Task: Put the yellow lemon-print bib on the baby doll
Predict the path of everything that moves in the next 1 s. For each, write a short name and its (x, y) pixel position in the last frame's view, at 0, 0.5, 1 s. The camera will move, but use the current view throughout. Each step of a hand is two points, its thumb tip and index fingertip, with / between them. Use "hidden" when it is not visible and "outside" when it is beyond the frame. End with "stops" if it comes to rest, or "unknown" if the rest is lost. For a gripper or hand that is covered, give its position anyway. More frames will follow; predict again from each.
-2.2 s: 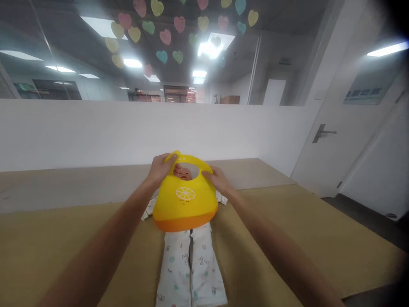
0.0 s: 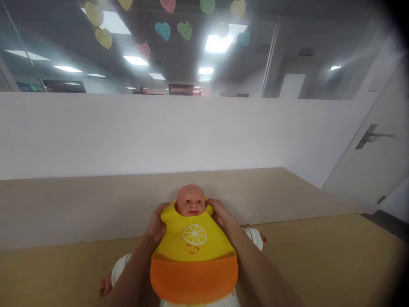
left hand: (174, 208)/(176, 208) (177, 214)/(180, 212) (174, 222)/(177, 217)

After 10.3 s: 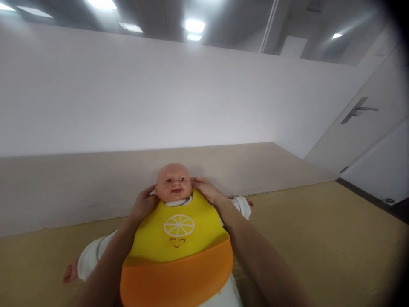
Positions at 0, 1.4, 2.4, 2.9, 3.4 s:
left hand: (162, 196)/(165, 189) (157, 193)/(164, 189) (154, 192)/(163, 189) (160, 190)/(165, 186) (157, 188)/(160, 197)

